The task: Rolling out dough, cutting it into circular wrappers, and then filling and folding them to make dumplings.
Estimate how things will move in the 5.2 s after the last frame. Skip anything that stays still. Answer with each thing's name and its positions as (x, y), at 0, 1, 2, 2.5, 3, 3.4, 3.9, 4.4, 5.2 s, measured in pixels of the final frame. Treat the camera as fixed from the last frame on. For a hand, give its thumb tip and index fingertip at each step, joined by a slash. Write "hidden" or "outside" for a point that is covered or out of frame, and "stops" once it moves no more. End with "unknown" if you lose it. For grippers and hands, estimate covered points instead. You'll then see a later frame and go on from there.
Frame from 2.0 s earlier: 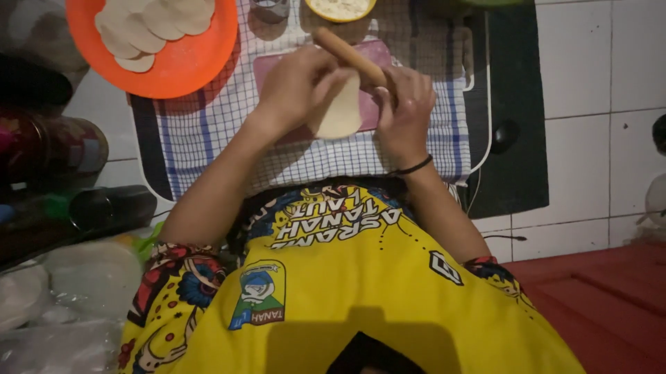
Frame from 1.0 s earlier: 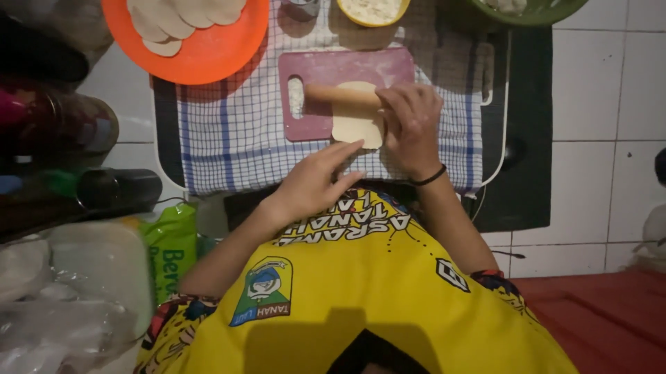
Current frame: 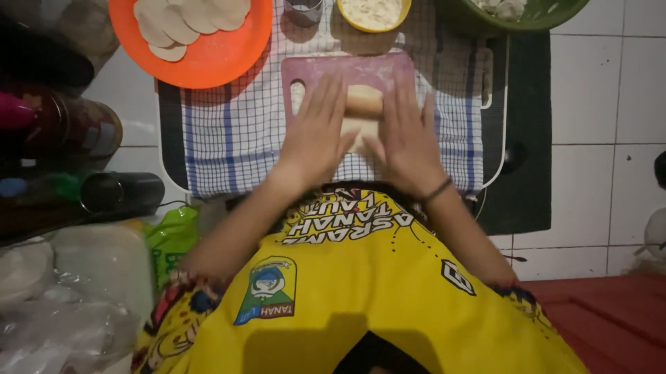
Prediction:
wooden rolling pin: (364, 105) (366, 95) (369, 85) (388, 63) (378, 74) (382, 69) (384, 67) (390, 63) (380, 69)
flat dough sheet: (362, 119) (362, 119) (362, 119) (362, 119) (362, 119) (362, 119) (364, 120) (348, 78) (360, 93)
left hand: (361, 126)/(343, 78) (363, 113)/(348, 68) (367, 88)/(355, 47) (356, 144)/(331, 134) (359, 118)/(348, 80) (370, 118)/(358, 95) (357, 97)/(358, 92) (331, 76)/(321, 62) (334, 88)/(332, 68)
right hand: (365, 135)/(389, 81) (357, 119)/(388, 69) (371, 94)/(388, 50) (399, 81)/(409, 63) (390, 88)/(395, 71) (394, 85)/(399, 70) (394, 83)/(401, 69) (400, 82)/(407, 66) (393, 85)/(399, 68)

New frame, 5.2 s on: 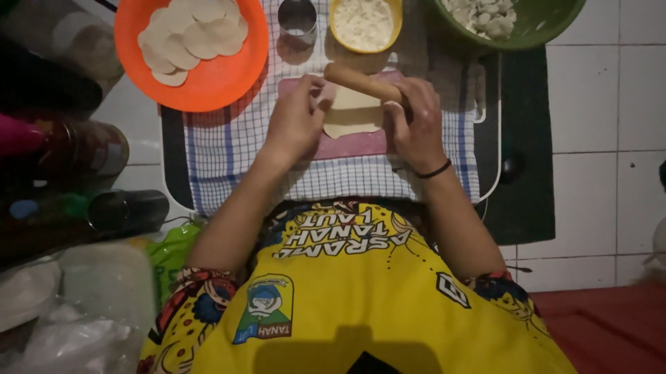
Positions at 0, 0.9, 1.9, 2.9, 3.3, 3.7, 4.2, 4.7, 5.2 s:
wooden rolling pin: (370, 86) (351, 117) (346, 96) (347, 120) (346, 122) (348, 103) (350, 129) (353, 126) (350, 131)
left hand: (327, 106)/(324, 87) (337, 132)/(318, 75) (342, 106)/(318, 62) (343, 154)/(326, 110) (348, 147)/(326, 98) (349, 122)/(327, 75) (344, 169)/(328, 124) (341, 94)/(328, 82) (323, 99)/(321, 94)
right hand: (384, 102)/(389, 84) (373, 126)/(372, 109) (351, 112)/(370, 66) (349, 165)/(369, 110) (344, 158)/(368, 103) (342, 133)/(368, 78) (347, 183)/(369, 125) (343, 174)/(375, 118) (344, 179)/(372, 124)

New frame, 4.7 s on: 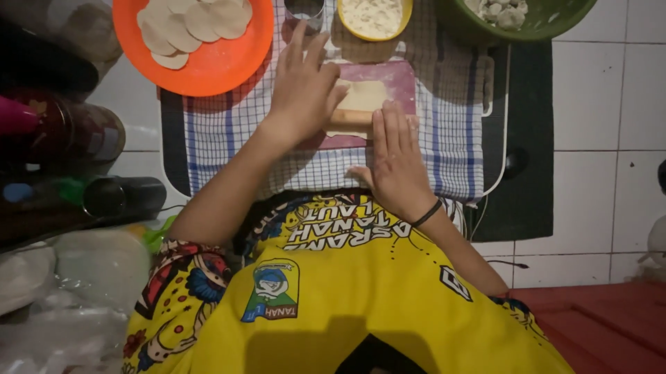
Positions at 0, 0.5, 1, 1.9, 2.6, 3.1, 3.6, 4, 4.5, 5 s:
wooden rolling pin: (358, 119) (355, 125) (355, 90) (362, 95) (439, 59) (458, 34) (454, 52) stops
metal ring cutter: (305, 9) (305, 9) (305, 9) (305, 9) (305, 9) outside outside (374, 35) (373, 84) (374, 86)
left hand: (346, 87)/(333, 74) (329, 91)/(326, 86) (356, 99)/(339, 54) (367, 106)/(352, 64) (325, 17)/(305, 2) (325, 25)/(310, 12) (325, 32)/(314, 19) (364, 80)/(347, 58) (348, 118)/(352, 85) (354, 127)/(375, 74)
right hand: (346, 169)/(380, 112) (347, 174)/(377, 118) (349, 123)/(376, 64) (370, 111)/(379, 70) (456, 96)/(458, 65) (469, 93)/(468, 59) (427, 106)/(431, 92) (404, 115)/(402, 97) (404, 110)/(405, 92) (403, 110)/(404, 87)

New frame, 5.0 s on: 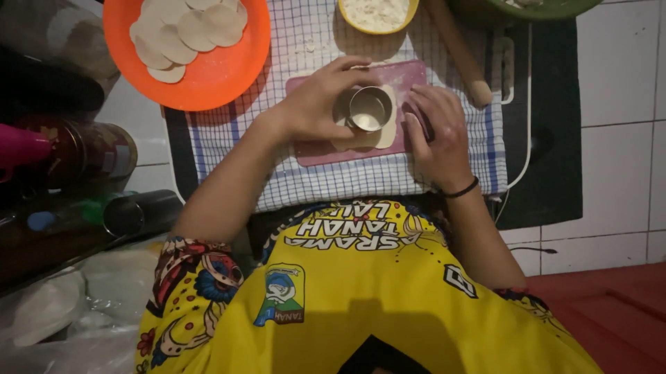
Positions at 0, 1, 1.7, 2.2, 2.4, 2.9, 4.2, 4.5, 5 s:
left hand: (358, 138)/(377, 83) (352, 143)/(370, 92) (350, 139)/(365, 95) (348, 143)/(368, 89) (355, 127)/(369, 91) (359, 124)/(366, 89) (359, 97)/(355, 95) stops
right hand: (407, 118)/(407, 95) (353, 136)/(370, 90) (358, 130)/(364, 88) (368, 132)/(368, 91) (364, 131)/(368, 91) (360, 134)/(370, 88) (379, 96)/(388, 108) (380, 97)/(390, 109) (378, 99)/(384, 105)

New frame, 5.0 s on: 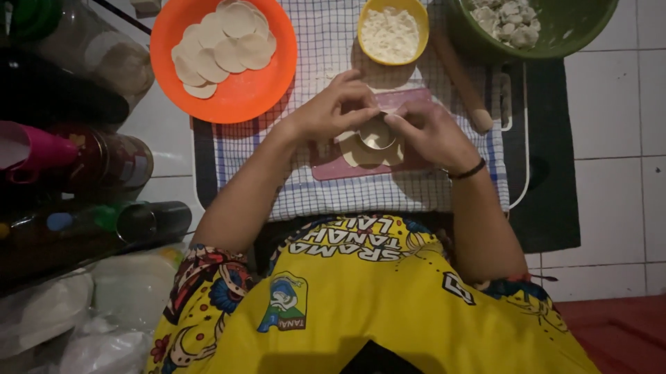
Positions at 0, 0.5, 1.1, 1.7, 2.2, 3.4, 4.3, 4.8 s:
metal ring cutter: (377, 130) (375, 134) (378, 134) (374, 130) (373, 135) (358, 62) (331, 49) (331, 49)
left hand: (374, 118)/(368, 118) (373, 121)/(370, 121) (376, 122)/(376, 120) (359, 157)/(379, 110) (354, 154)/(379, 112) (368, 87)/(352, 61) (367, 104)/(368, 100) (365, 107)/(368, 99)
right hand: (388, 122)/(393, 128) (378, 144)/(387, 124) (367, 151)/(378, 112) (372, 149)/(375, 116) (372, 161)/(360, 124) (402, 119)/(400, 107) (385, 138)/(381, 124) (362, 158)/(358, 127)

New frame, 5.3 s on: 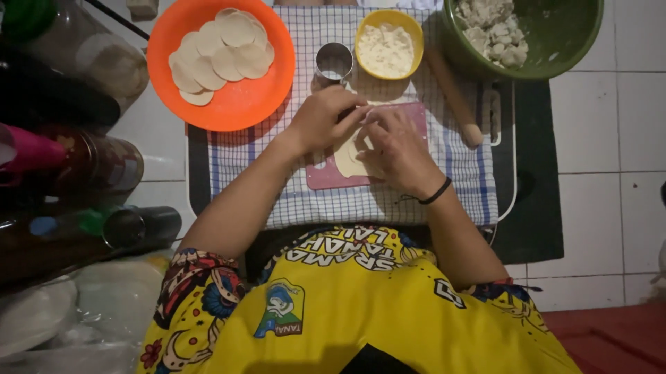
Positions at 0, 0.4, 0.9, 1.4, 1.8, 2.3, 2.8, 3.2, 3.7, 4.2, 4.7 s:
flat dough sheet: (351, 158) (351, 158) (351, 158) (351, 158) (351, 158) (351, 158) (351, 158) (351, 158) (362, 159) (364, 155) (361, 150)
round dough wrapper: (364, 142) (366, 139) (360, 140) (308, 88) (231, 72) (216, 81) stops
left hand: (363, 111)/(364, 106) (364, 109)/(366, 106) (348, 108)/(350, 103) (277, 100)/(278, 92) (199, 77)/(191, 77) (199, 81)/(186, 73) (329, 154)/(324, 110) (344, 140)/(335, 113) (356, 131)/(344, 130) (340, 148)/(346, 144) (333, 145)/(338, 149)
right hand: (358, 157)/(362, 142) (364, 148)/(366, 139) (372, 136)/(358, 124) (305, 78)/(301, 71) (229, 60)/(220, 55) (244, 86)/(232, 77) (381, 157)/(378, 121) (382, 157)/(382, 126) (384, 139)/(387, 131) (391, 162)/(385, 164) (384, 154)/(394, 134)

